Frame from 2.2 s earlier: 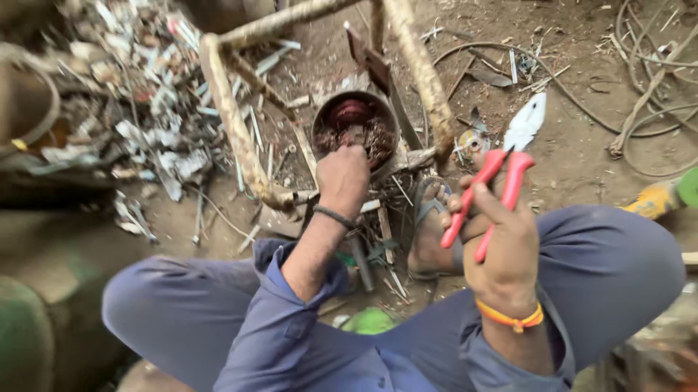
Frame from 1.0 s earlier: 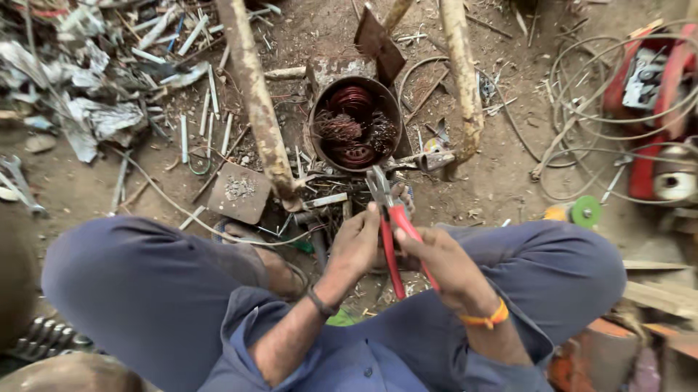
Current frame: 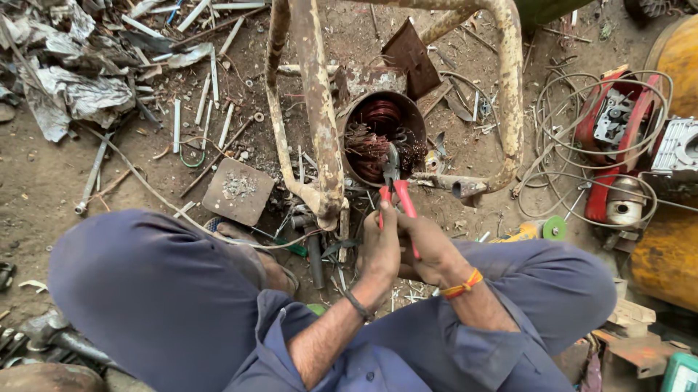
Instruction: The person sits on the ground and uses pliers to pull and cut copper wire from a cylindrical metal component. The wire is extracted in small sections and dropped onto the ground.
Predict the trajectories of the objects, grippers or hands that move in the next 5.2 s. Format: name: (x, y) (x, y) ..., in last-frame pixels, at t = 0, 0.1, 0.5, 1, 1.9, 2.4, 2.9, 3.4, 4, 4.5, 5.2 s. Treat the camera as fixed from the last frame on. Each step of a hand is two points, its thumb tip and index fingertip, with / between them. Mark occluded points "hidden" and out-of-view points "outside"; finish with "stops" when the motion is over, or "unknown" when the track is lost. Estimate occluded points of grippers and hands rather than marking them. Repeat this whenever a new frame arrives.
red-handled pliers: (394, 187) (393, 186) (393, 190) (405, 192) (456, 215) (473, 214) (489, 224) (416, 233) (424, 235) (398, 260) (393, 250)
left hand: (387, 204)/(398, 219) (398, 206)/(385, 220) (428, 221)/(382, 220) (424, 225)/(383, 193) (365, 180)/(365, 158) (352, 159)/(356, 159) (347, 161)/(346, 147) (347, 160)/(350, 136) (365, 168)/(358, 134) (363, 159)/(356, 134) (366, 160)/(369, 126)
right hand: (393, 212)/(380, 221) (388, 209)/(375, 220) (378, 212)/(374, 224) (387, 212)/(379, 213) (447, 244)/(431, 223) (463, 251)/(438, 229) (480, 258)/(460, 225) (415, 263)/(409, 270) (427, 263)/(422, 258) (408, 287)/(414, 283) (399, 278)/(406, 278)

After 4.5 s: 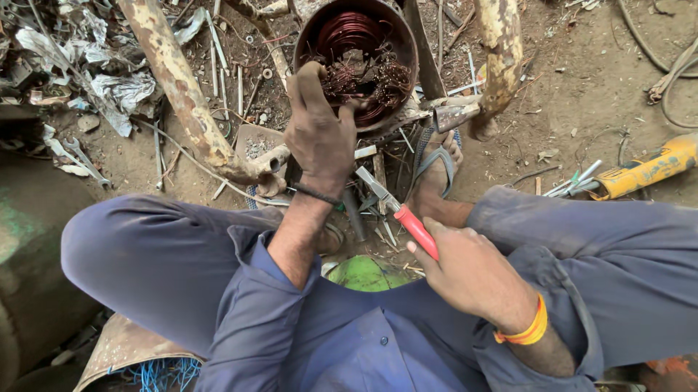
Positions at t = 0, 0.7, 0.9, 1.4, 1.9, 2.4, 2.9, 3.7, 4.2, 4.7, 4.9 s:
red-handled pliers: (402, 215) (404, 202) (399, 208) (404, 200) (408, 161) (405, 141) (386, 119) (391, 134) (385, 137) (394, 140) (395, 134)
left hand: (351, 96)/(317, 68) (357, 96)/(310, 55) (351, 94)/(315, 54) (351, 84)/(325, 50) (403, 173)/(408, 184) (399, 162)/(411, 173) (396, 133)/(414, 139) (367, 131)/(365, 110) (389, 154)/(364, 103) (381, 146)/(363, 97) (384, 138)/(367, 90)
right hand: (413, 247)/(426, 240) (410, 235)/(426, 233) (406, 240)/(422, 239) (409, 233)/(417, 224) (408, 190)/(413, 204) (410, 158)/(432, 174) (388, 122)/(408, 109) (416, 143)/(394, 136) (407, 150)/(386, 141) (416, 149)/(402, 165) (416, 132)/(397, 148)

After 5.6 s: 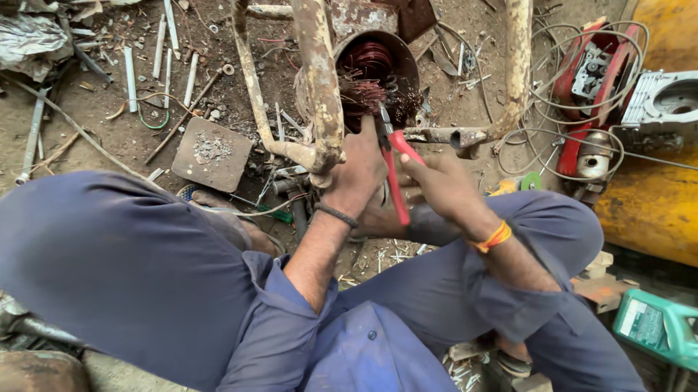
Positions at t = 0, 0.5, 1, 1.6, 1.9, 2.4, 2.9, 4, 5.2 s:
red-handled pliers: (396, 150) (394, 125) (397, 146) (390, 155) (388, 155) (398, 149) (505, 158) (495, 185) (420, 202)
left hand: (384, 142)/(371, 130) (409, 172)/(420, 182) (396, 165)/(398, 185) (422, 174)/(407, 179) (434, 185)/(401, 192) (404, 172)/(373, 170) (353, 115)/(347, 72) (356, 165)/(359, 126) (347, 178)/(353, 120)
right hand: (406, 159)/(397, 174) (416, 116)/(422, 121) (403, 159)/(394, 168) (383, 185)/(379, 190) (392, 216)/(380, 191) (390, 183)/(377, 173) (488, 199)/(473, 160) (489, 223)/(469, 231) (425, 236)/(414, 234)

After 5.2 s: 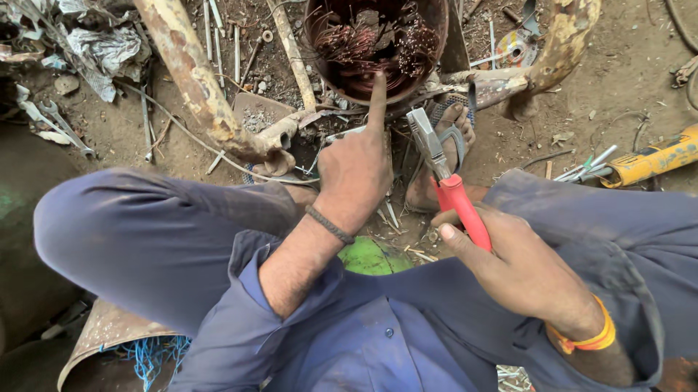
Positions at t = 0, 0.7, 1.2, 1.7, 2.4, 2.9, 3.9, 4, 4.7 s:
red-handled pliers: (449, 183) (419, 143) (421, 127) (405, 111) (411, 102) (403, 103) (430, 160) (430, 163) (411, 233)
left hand: (375, 149)/(368, 77) (410, 162)/(411, 167) (417, 177)/(407, 150) (421, 166)/(437, 173) (405, 122)/(451, 143) (382, 136)/(433, 154) (384, 145)/(386, 136) (369, 138)/(375, 126) (363, 67)/(361, 75)
right hand: (445, 231)/(443, 223) (425, 175)/(414, 185) (426, 166)/(451, 174) (423, 137)/(440, 122) (401, 128)/(425, 123) (419, 132)/(408, 152) (424, 209)/(417, 183) (426, 214)/(415, 188) (431, 273)/(443, 220)

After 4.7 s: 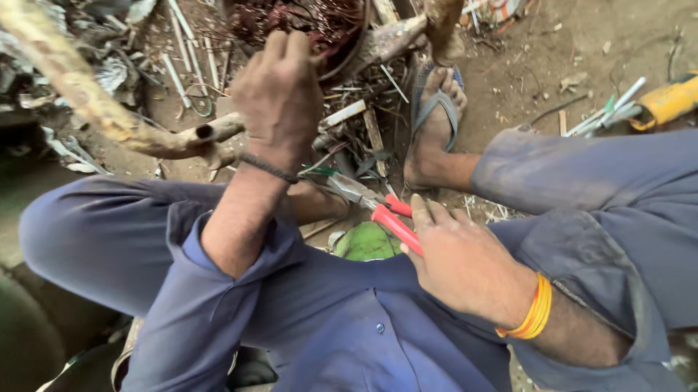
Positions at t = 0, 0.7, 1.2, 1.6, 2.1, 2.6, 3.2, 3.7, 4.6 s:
red-handled pliers: (386, 211) (377, 135) (360, 102) (350, 74) (381, 73) (354, 74) (334, 79) (330, 82) (363, 81)
left hand: (304, 45)/(301, 53) (349, 137)/(339, 158) (349, 123)/(403, 151) (333, 109)/(380, 120) (430, 120)/(383, 126) (389, 119)/(372, 111) (356, 104)/(352, 114) (358, 91)/(362, 100) (404, 105)/(367, 116)
right hand: (411, 250)/(419, 193) (377, 187)/(384, 205) (345, 139)/(367, 156) (348, 114)/(360, 107) (383, 124)/(392, 120) (350, 115)/(375, 136) (306, 116)/(337, 110) (318, 102)/(317, 117) (369, 95)/(348, 81)

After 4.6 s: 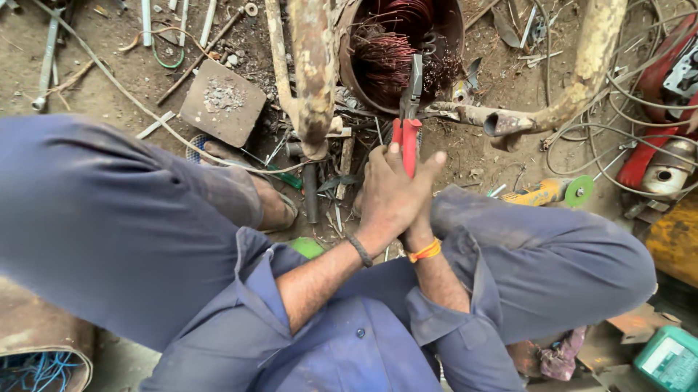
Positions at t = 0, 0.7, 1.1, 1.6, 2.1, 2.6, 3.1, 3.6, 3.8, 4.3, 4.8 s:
red-handled pliers: (408, 125) (404, 121) (410, 112) (408, 119) (406, 128) (400, 125) (412, 136) (407, 132) (399, 128) (422, 130) (437, 135)
left hand: (443, 159)/(385, 150) (431, 148)/(397, 137) (435, 135)/(393, 128) (400, 132)/(390, 155) (426, 166)/(356, 159) (420, 158)/(387, 166) (420, 135)/(400, 127) (396, 113)/(394, 128) (357, 102)/(371, 125) (379, 122)/(399, 152) (392, 113)/(403, 129)
right hand: (419, 141)/(389, 118) (374, 135)/(403, 139) (400, 132)/(385, 141) (383, 138)/(374, 136) (379, 138)/(394, 116) (372, 139)/(394, 145) (409, 161)/(381, 156) (403, 161)/(383, 155) (410, 151)/(385, 150) (442, 144)/(413, 162) (477, 147)/(415, 123)

